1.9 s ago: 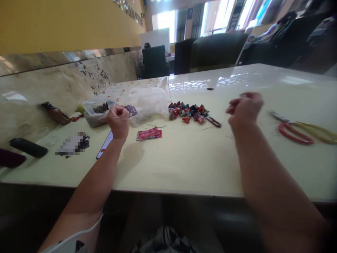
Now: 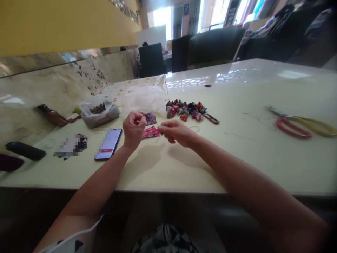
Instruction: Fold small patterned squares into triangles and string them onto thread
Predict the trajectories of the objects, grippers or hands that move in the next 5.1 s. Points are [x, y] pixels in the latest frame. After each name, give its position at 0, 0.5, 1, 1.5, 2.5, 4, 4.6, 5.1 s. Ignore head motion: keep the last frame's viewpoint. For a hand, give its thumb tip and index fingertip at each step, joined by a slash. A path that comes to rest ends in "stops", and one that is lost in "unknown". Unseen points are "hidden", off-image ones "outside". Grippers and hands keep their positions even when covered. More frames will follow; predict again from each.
purple patterned fabric square: [150, 119] [141, 118] [170, 137] [182, 127] [176, 142] [129, 110] [137, 109] [139, 114]
needle with dark thread: [176, 134] [188, 126] [174, 124] [179, 113] [205, 158] [199, 148] [196, 156] [199, 143]
left hand: [143, 118]/[142, 120] [141, 118]/[141, 119] [172, 138]/[171, 132] [156, 124]/[155, 126] [174, 140]/[173, 139] [130, 105]/[126, 106] [140, 103]/[133, 106] [141, 109]/[135, 111]
right hand: [155, 130]/[164, 134] [193, 101]/[204, 107] [176, 111]/[174, 115] [191, 101]/[188, 101] [233, 94]/[229, 98] [197, 116]/[199, 118] [158, 135]/[155, 131] [210, 93]/[220, 100]

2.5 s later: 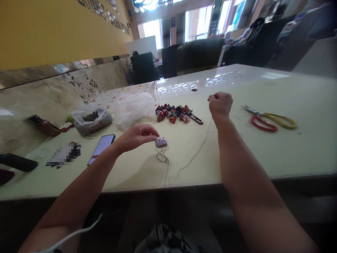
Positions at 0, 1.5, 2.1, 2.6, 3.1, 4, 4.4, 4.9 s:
purple patterned fabric square: [161, 142] [119, 116] [125, 115] [129, 119] [135, 123] [148, 129] [149, 130] [145, 126]
needle with dark thread: [194, 156] [187, 147] [182, 154] [185, 143] [190, 145] [184, 145] [183, 153] [181, 150]
left hand: [159, 141]/[159, 140] [120, 112]/[117, 113] [127, 110]/[122, 112] [130, 114]/[125, 117] [136, 118]/[132, 120] [151, 125]/[146, 126] [155, 126]/[147, 128] [152, 124]/[147, 127]
right hand: [211, 97]/[208, 101] [183, 118]/[184, 120] [147, 138]/[146, 134] [190, 98]/[198, 103] [190, 102]/[190, 104] [172, 109]/[177, 113] [152, 127]/[156, 130] [158, 118]/[161, 121]

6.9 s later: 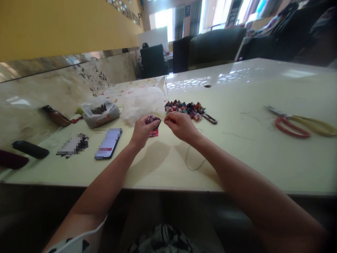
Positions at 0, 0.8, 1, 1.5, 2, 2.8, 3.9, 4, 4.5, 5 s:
purple patterned fabric square: [155, 123] [156, 123] [156, 124] [156, 126] [156, 126] [156, 126] [161, 129] [161, 129] [161, 129] [124, 112]
needle with dark thread: [192, 153] [192, 154] [192, 154] [192, 154] [193, 153] [193, 153] [190, 157] [190, 157] [183, 144] [207, 109]
left hand: [162, 121]/[158, 122] [162, 121]/[158, 123] [163, 122]/[160, 122] [164, 123]/[159, 124] [162, 122]/[155, 126] [163, 122]/[156, 127] [166, 127]/[162, 132] [166, 128]/[162, 132] [163, 130]/[163, 132] [129, 112]/[128, 115]
right hand: [166, 121]/[167, 125] [167, 121]/[167, 126] [167, 121]/[167, 125] [166, 121]/[165, 126] [167, 122]/[166, 125] [167, 122]/[165, 125] [166, 126]/[165, 128] [166, 126]/[166, 129] [176, 108]/[179, 110] [271, 83]/[265, 91]

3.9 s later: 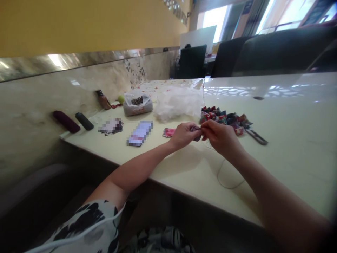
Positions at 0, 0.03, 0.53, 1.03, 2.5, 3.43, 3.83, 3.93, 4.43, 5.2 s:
purple patterned fabric square: [196, 132] [197, 133] [195, 132] [162, 107] [184, 119] [173, 113] [178, 117] [181, 119] [191, 124] [189, 124]
needle with dark thread: [226, 171] [226, 171] [223, 155] [256, 123] hidden [233, 141] [247, 140] [245, 143] [216, 141] [222, 143]
left hand: [203, 132]/[197, 135] [203, 132]/[197, 135] [198, 133]/[197, 135] [166, 108]/[165, 110] [190, 117]/[188, 119] [178, 110]/[176, 112] [184, 114]/[181, 116] [187, 116]/[184, 117] [199, 122]/[194, 122] [196, 122]/[191, 122]
right hand: [204, 130]/[202, 132] [204, 131]/[202, 133] [225, 114]/[228, 117] outside unknown

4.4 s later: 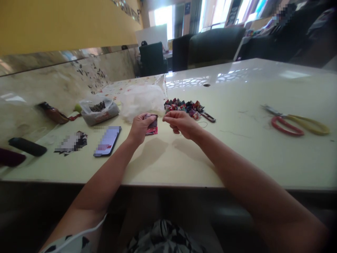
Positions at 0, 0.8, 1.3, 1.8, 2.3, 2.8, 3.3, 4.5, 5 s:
purple patterned fabric square: [152, 121] [152, 121] [155, 125] [156, 126] [157, 125] [135, 113] [97, 107] [148, 117] [152, 119]
needle with dark thread: [176, 131] [181, 131] [196, 126] [197, 127] [197, 129] [188, 127] [225, 116] hidden hidden
left hand: [158, 117]/[156, 118] [157, 117]/[154, 118] [160, 121]/[155, 123] [161, 123]/[157, 124] [164, 119]/[159, 124] [134, 107]/[134, 112] [90, 102]/[94, 106] [146, 109]/[147, 116] [151, 111]/[152, 119]
right hand: [161, 122]/[164, 123] [174, 109]/[187, 112] [216, 91]/[224, 98] unknown

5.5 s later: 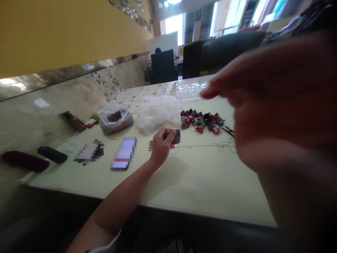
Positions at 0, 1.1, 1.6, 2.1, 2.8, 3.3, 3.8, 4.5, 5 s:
purple patterned fabric square: [175, 136] [182, 142] [182, 144] [183, 151] [186, 151] [191, 147] [187, 149] [186, 144] [186, 142]
left hand: [177, 130]/[174, 135] [185, 139]/[180, 136] [186, 139]/[180, 139] [185, 141]/[181, 146] [186, 142]/[183, 146] [188, 144]/[185, 149] [186, 140]/[184, 147] [185, 141]/[182, 144] [187, 144]/[182, 144]

